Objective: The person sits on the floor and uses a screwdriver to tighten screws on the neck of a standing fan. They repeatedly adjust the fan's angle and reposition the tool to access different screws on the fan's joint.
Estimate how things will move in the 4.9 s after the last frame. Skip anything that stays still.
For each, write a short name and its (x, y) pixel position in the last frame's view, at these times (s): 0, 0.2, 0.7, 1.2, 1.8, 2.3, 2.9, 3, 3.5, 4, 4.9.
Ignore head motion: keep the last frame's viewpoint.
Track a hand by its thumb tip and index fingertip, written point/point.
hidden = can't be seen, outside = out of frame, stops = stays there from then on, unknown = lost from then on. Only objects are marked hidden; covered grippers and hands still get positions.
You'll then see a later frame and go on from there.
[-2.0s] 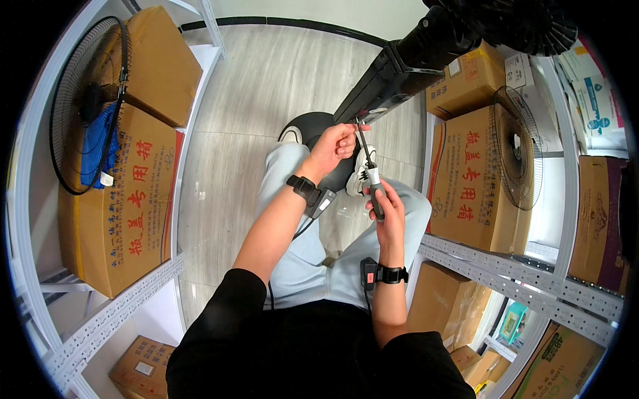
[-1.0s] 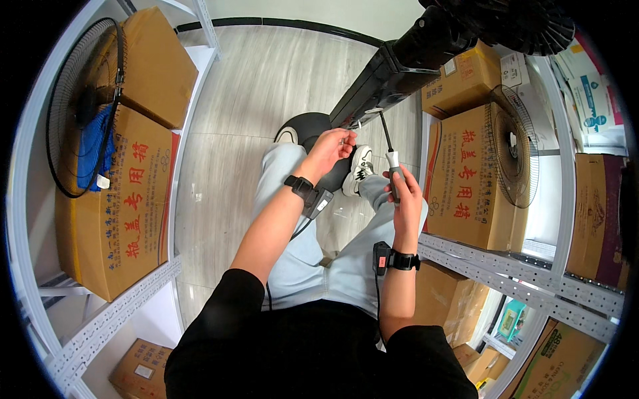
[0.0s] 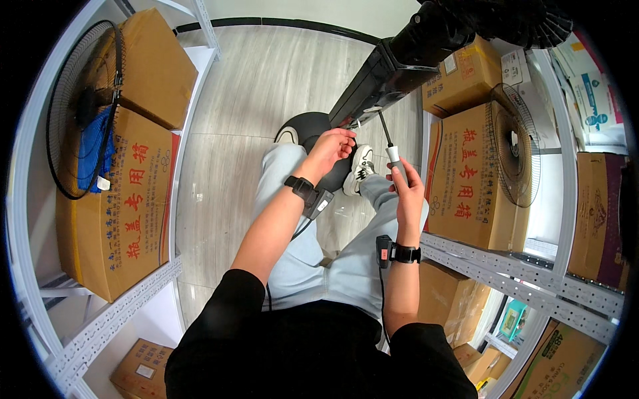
gray and white screwdriver: (392, 155) (393, 155) (392, 156) (388, 156) (390, 156) (389, 155) (390, 157) (390, 157) (388, 156) (387, 157) (389, 180)
left hand: (347, 138)/(353, 135) (346, 138)/(353, 136) (378, 142)/(384, 147) (382, 141)/(387, 143) (384, 141)/(388, 144) (382, 140)/(386, 142) (381, 139)/(385, 141) (380, 139)/(385, 140) (379, 138)/(384, 139) (378, 137)/(383, 138) (368, 126)/(378, 131)
right hand: (395, 169)/(397, 158) (410, 168)/(394, 163) (404, 169)/(399, 163) (400, 178)/(393, 172) (409, 180)/(396, 176) (411, 179)/(397, 174) (402, 179)/(390, 176) (409, 178)/(398, 172) (406, 178)/(397, 170) (406, 173)/(393, 170) (386, 201)/(397, 191)

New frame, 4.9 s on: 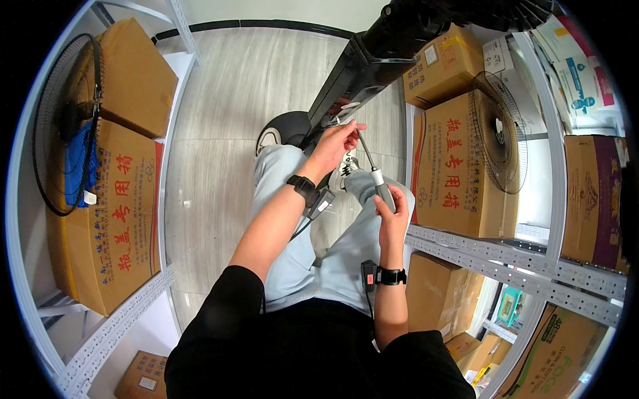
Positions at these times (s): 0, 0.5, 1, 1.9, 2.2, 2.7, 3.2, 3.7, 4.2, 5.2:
gray and white screwdriver: (377, 177) (379, 170) (376, 152) (373, 149) (382, 146) (381, 150) (390, 153) (387, 153) (391, 153) (386, 153)
left hand: (354, 123)/(364, 128) (317, 130)/(325, 129) (326, 96)/(324, 71) (356, 93)/(327, 63) stops
right hand: (376, 198)/(386, 187) (379, 195)/(390, 183) (377, 173)/(385, 161) (386, 167)/(368, 159) (404, 167)/(386, 153) (402, 172)/(387, 157) (396, 184)/(400, 171) (381, 179)/(403, 176) (383, 184)/(400, 175) (379, 179)/(400, 169)

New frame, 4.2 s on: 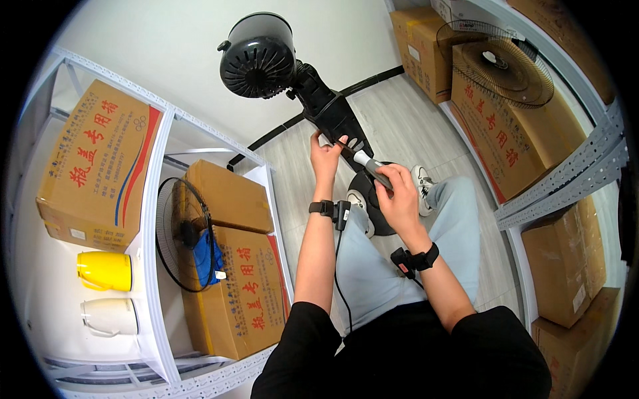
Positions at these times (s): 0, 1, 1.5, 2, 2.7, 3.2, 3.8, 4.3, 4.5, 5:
gray and white screwdriver: (362, 159) (365, 161) (365, 162) (364, 164) (365, 165) (375, 173) (381, 178) (390, 147) (383, 143) (383, 139)
left hand: (344, 137)/(322, 131) (345, 137)/(323, 131) (346, 137)/(324, 131) (344, 138)/(321, 133) (346, 138)/(322, 131) (324, 146)/(333, 149) (332, 148)/(340, 154) (326, 148)/(331, 145) (320, 148)/(321, 142) (344, 131)/(322, 123)
right hand: (374, 180)/(382, 168) (375, 179)/(384, 163) (379, 177)/(390, 163) (379, 175)/(390, 162) (372, 179)/(377, 166) (385, 185)/(387, 175) (395, 189)/(396, 178) (399, 159)/(401, 150) (393, 154)/(395, 145) (394, 149)/(394, 142)

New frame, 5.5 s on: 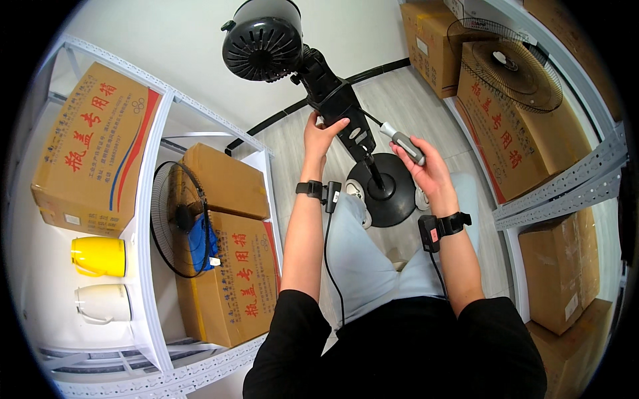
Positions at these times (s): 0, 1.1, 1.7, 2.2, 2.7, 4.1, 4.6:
right hand: (415, 136)/(403, 137) (403, 138)/(415, 130) (403, 143)/(413, 133) (410, 139)/(416, 136) (402, 144)/(414, 137) stops

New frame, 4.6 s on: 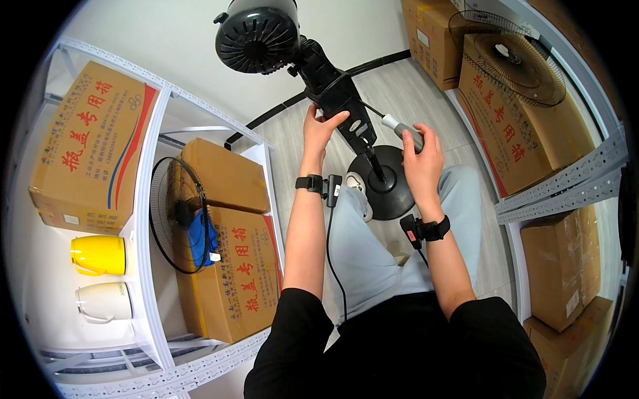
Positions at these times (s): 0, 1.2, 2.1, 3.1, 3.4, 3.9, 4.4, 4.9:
right hand: (403, 137)/(415, 126) (405, 136)/(411, 132) (410, 141)/(416, 133) (407, 140)/(411, 130) (402, 137)/(416, 127) (410, 136)/(418, 131) (405, 139)/(412, 134) (413, 150)/(422, 138)

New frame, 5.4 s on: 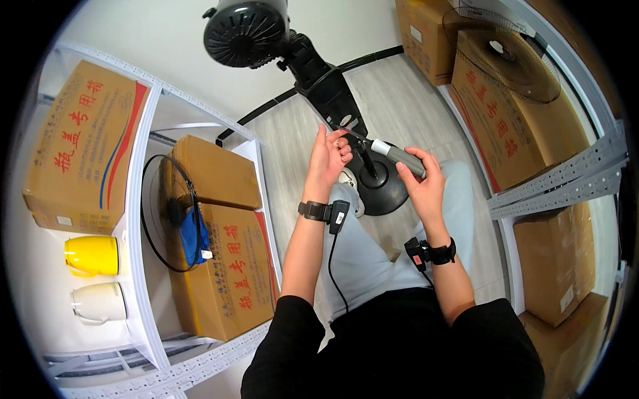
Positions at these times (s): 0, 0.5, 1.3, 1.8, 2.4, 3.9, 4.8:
gray and white screwdriver: (381, 148) (374, 151) (358, 99) (354, 104) (350, 98) stops
left hand: (320, 125)/(344, 130) (316, 124)/(329, 126) (296, 84)/(305, 75) (335, 83)/(314, 75) (335, 80)/(313, 78) (336, 99)/(339, 87) (336, 96)/(338, 83)
right hand: (400, 164)/(407, 150) (397, 160)/(402, 150) (380, 113)/(388, 103) (378, 111)/(377, 123) (374, 121)/(375, 101) (372, 128)/(385, 109) (371, 118)/(387, 97)

